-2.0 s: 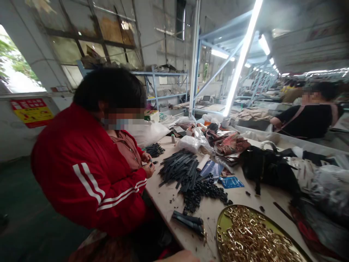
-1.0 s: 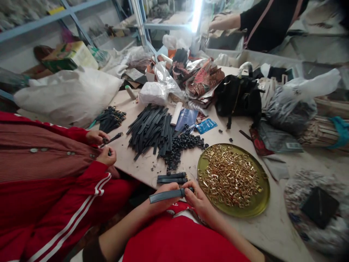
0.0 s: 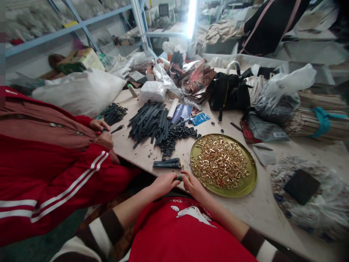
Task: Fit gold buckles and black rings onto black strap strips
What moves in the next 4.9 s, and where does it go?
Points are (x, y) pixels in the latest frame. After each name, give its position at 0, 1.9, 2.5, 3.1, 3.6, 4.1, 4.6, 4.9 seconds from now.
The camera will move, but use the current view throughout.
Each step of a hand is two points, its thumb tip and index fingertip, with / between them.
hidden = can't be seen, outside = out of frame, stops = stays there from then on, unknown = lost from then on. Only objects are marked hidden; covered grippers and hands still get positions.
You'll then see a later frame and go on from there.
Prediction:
black strap strip: hidden hidden hidden (156, 145) (170, 142) (178, 120) (193, 116) (195, 115)
left hand: (180, 182)/(178, 183) (140, 115)/(139, 115) (151, 119)/(149, 120) (155, 151)/(157, 148) (168, 148)/(170, 147) (174, 125)/(177, 125) (194, 117)/(193, 116) (194, 114)/(194, 116)

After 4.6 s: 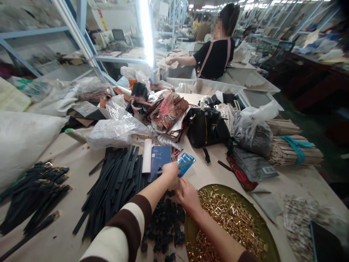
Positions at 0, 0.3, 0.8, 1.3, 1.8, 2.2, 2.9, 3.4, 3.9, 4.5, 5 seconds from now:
black strap strip: (177, 167) (179, 165) (171, 151) (170, 182) (166, 181) (152, 168) (119, 258) outside outside outside outside
small black ring: hidden hidden hidden hidden hidden hidden hidden hidden (161, 254) outside hidden
left hand: (179, 169)/(176, 166) (178, 165)/(178, 165) (172, 154)/(170, 155) (168, 184)/(165, 186) (164, 185)/(163, 184) (154, 173)/(154, 178) outside (126, 259)/(131, 252) outside outside outside
right hand: (178, 188)/(179, 177) (173, 195)/(171, 186) (170, 186)/(171, 174) (180, 195)/(177, 194) (178, 191)/(178, 192) (190, 171)/(189, 168) (147, 203)/(152, 201) (150, 214)/(149, 209) (159, 249)/(160, 252) outside outside/(162, 260)

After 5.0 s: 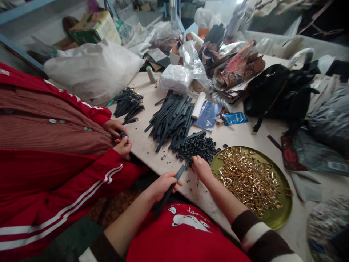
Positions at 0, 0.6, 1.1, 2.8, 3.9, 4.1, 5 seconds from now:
black strap strip: (171, 189) (190, 161) (205, 198) hidden (203, 188) (197, 179) (213, 199)
small black ring: (191, 161) (196, 160) (211, 197) hidden hidden hidden hidden
gold buckle: hidden hidden hidden (197, 194) (199, 189) (196, 184) (208, 202)
left hand: (178, 183)/(182, 181) (188, 163)/(184, 172) (203, 202)/(202, 204) (196, 193)/(195, 193) (202, 192)/(199, 195) (197, 183)/(194, 187) (211, 205)/(205, 210)
right hand: (194, 163)/(192, 161) (199, 160)/(198, 159) (209, 201)/(209, 196) (198, 203)/(194, 186) (203, 189)/(203, 189) (202, 178)/(198, 183) (213, 204)/(211, 205)

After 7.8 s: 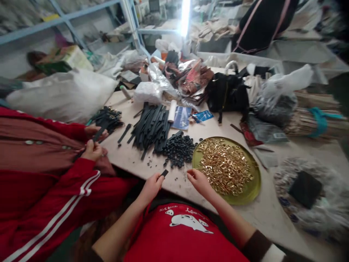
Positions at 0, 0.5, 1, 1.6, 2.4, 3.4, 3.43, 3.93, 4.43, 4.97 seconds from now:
black strap strip: (162, 175) (150, 173) (163, 158) (184, 179) (178, 169) (180, 176) (181, 179) (190, 206) (184, 212) (187, 221)
small black ring: hidden (163, 161) (167, 156) (187, 176) hidden hidden hidden hidden hidden hidden
left hand: (164, 177)/(163, 183) (149, 172)/(150, 177) (161, 159)/(163, 164) (183, 181)/(183, 187) (174, 172)/(177, 167) (181, 180)/(187, 175) (183, 183)/(188, 177) (193, 211)/(195, 201) (190, 216)/(194, 208) (191, 226)/(187, 233)
right hand: (188, 175)/(186, 174) (166, 165)/(164, 167) (168, 153)/(169, 156) (188, 177)/(189, 177) (180, 168)/(180, 174) (182, 171)/(184, 171) (183, 173)/(184, 173) (194, 204)/(194, 205) (186, 208)/(188, 210) (188, 217)/(183, 214)

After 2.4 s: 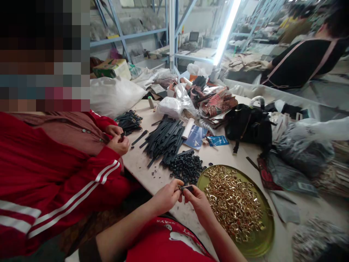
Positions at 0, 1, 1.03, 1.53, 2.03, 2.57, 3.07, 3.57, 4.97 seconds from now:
black strap strip: (184, 188) (183, 197) (183, 200) (187, 230) (180, 234) (181, 245) (176, 223) (168, 188) (167, 186)
left hand: (180, 191)/(184, 186) (185, 202)/(191, 198) (186, 205)/(192, 201) (190, 240)/(194, 230) (187, 245)/(191, 237) (184, 256)/outside (179, 216)/(174, 225) (160, 156)/(161, 156) (162, 192)/(165, 190)
right hand: (186, 189)/(185, 194) (187, 192)/(189, 192) (187, 195)/(188, 195) (192, 233)/(192, 234) (183, 233)/(185, 237) (184, 245)/(178, 240) (180, 209)/(177, 206) (181, 193)/(183, 189) (179, 180)/(177, 180)

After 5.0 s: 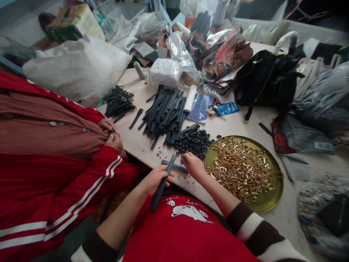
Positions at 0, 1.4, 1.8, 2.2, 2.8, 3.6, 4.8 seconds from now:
black strap strip: (164, 183) (187, 184) (197, 192) (194, 183) (197, 162) (201, 163) (210, 180)
small black ring: (182, 157) (214, 182) (203, 189) (197, 182) hidden hidden hidden
left hand: (170, 176)/(173, 172) (193, 191)/(193, 181) (200, 197)/(198, 201) (193, 186)/(191, 193) (191, 165)/(193, 158) (203, 170)/(200, 172) (210, 184)/(207, 189)
right hand: (185, 159)/(184, 159) (216, 180)/(214, 179) (209, 190)/(204, 186) (200, 182)/(197, 179) (196, 162)/(196, 159) (211, 169)/(210, 169) (216, 178)/(215, 180)

